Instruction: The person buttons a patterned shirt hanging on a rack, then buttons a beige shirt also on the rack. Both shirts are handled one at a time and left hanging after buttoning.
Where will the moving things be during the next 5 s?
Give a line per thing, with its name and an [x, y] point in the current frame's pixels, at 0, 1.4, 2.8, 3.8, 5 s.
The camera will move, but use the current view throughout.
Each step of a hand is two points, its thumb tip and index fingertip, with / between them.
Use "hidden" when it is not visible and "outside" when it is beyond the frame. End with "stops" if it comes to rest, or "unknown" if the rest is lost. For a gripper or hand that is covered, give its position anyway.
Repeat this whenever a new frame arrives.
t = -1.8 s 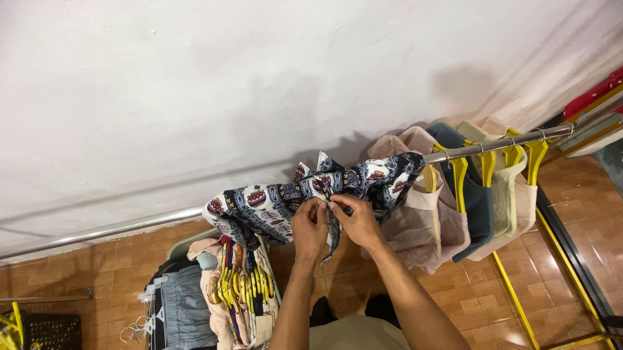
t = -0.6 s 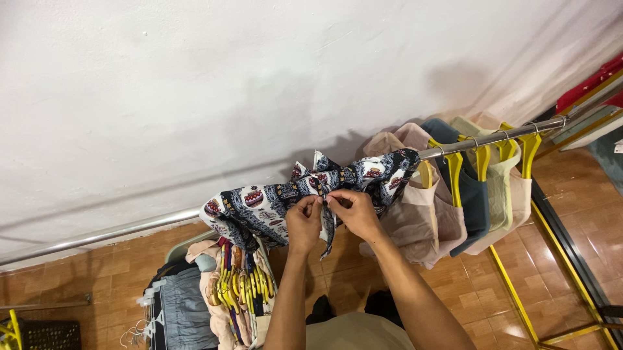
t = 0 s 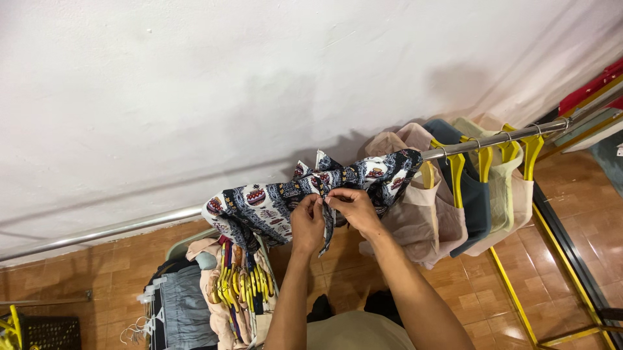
left hand: [320, 199]/[321, 200] [324, 209]/[321, 207] [320, 198]/[319, 196] [322, 224]/[321, 221] [327, 223]/[323, 220]
right hand: [327, 201]/[325, 197] [332, 218]/[329, 215] [339, 217]/[342, 211] [332, 224]/[328, 216] [332, 226]/[330, 221]

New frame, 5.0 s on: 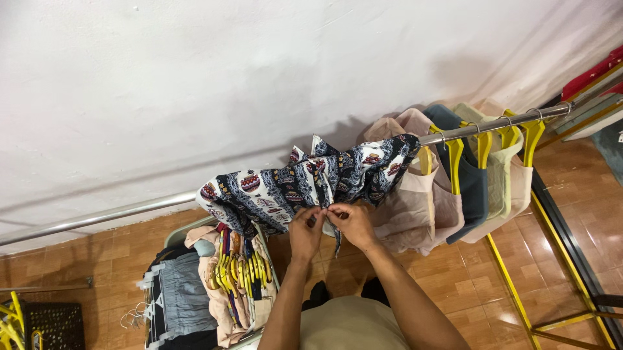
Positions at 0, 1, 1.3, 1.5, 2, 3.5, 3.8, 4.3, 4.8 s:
left hand: [324, 212]/[320, 208] [319, 209]/[317, 209] [320, 212]/[320, 211] [321, 212]/[320, 210] [320, 212]/[319, 208] [321, 202]/[312, 194] [319, 198]/[313, 190] [325, 197]/[325, 195] [320, 199]/[320, 196]
right hand: [330, 214]/[328, 209] [329, 214]/[328, 209] [328, 205]/[334, 187] [329, 197]/[332, 189] [319, 207]/[318, 201] [335, 218]/[332, 215] [336, 216]/[335, 215] [338, 213]/[336, 214] [341, 211]/[337, 213]

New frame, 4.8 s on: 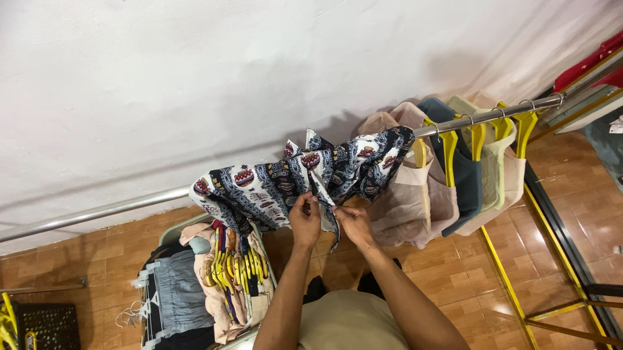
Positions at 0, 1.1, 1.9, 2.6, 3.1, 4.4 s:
left hand: [314, 197]/[315, 194] [320, 205]/[321, 201] [320, 203]/[319, 200] [309, 197]/[308, 190] [311, 186]/[311, 182] [318, 207]/[315, 202]
right hand: [335, 209]/[332, 211] [322, 203]/[317, 192] [329, 203]/[325, 196] [334, 205]/[338, 203] [331, 204]/[334, 198] [328, 211]/[329, 205]

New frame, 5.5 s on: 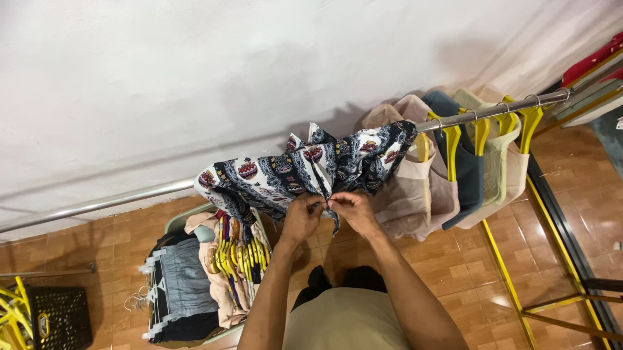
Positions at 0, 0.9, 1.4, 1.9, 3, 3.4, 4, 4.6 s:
left hand: [324, 205]/[325, 200] [315, 203]/[314, 202] [321, 213]/[318, 203] [323, 217]/[321, 213] [337, 229]/[335, 225] [333, 228]/[336, 229] [336, 230]/[336, 222] [325, 202]/[320, 198]
right hand: [331, 205]/[328, 199] [321, 204]/[319, 199] [322, 204]/[319, 202] [327, 214]/[329, 203] [333, 220]/[333, 209] [339, 214]/[339, 210] [336, 217]/[338, 214] [342, 220]/[346, 216]

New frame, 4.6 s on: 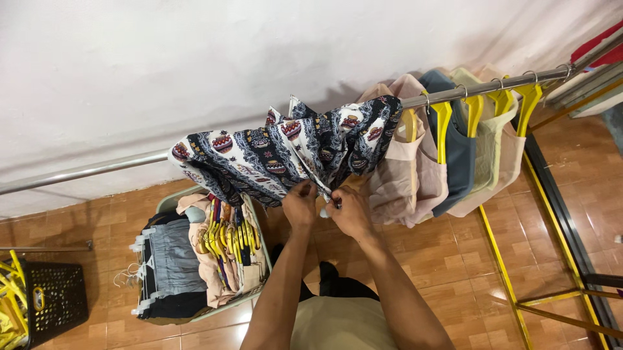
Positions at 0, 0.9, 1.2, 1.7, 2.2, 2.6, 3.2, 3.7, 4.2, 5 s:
left hand: [314, 185]/[308, 181] [313, 202]/[311, 200] [316, 202]/[313, 199] [315, 206]/[315, 201] [316, 202]/[315, 202] [313, 206]/[312, 206] [315, 204]/[312, 204] [316, 207]/[317, 210] [319, 206]/[319, 209] [319, 209]/[313, 206]
right hand: [330, 204]/[335, 200] [322, 206]/[324, 201] [323, 203]/[323, 199] [323, 205]/[322, 200] [322, 206]/[322, 203] [320, 210]/[321, 206] [323, 203]/[321, 201] [323, 205]/[321, 201] [324, 218]/[331, 209] [337, 214]/[338, 208]

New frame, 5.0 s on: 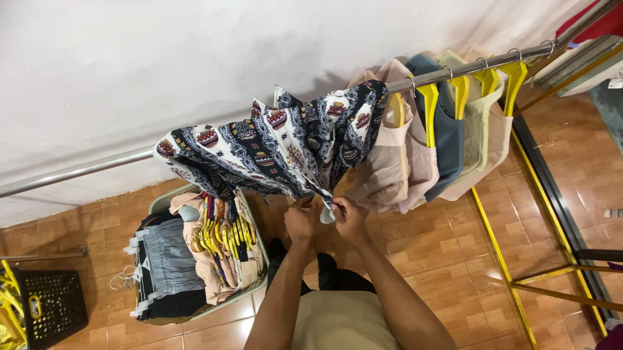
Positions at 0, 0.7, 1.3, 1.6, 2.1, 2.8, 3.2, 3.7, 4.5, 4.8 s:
left hand: [316, 202]/[310, 199] [321, 199]/[319, 198] [319, 221]/[318, 218] [319, 221]/[319, 218] [319, 222]/[320, 220] [320, 220]/[319, 220] [327, 217]/[326, 217] [322, 218]/[317, 213] [320, 234]/[319, 230] [324, 238]/[320, 240]
right hand: [334, 206]/[335, 200] [336, 213]/[338, 206] [324, 221]/[327, 213] [331, 219]/[327, 215] [327, 221]/[325, 217] [326, 219]/[325, 216] [326, 233]/[327, 222] [339, 227]/[339, 225] [340, 226]/[339, 228] [331, 236]/[335, 234]

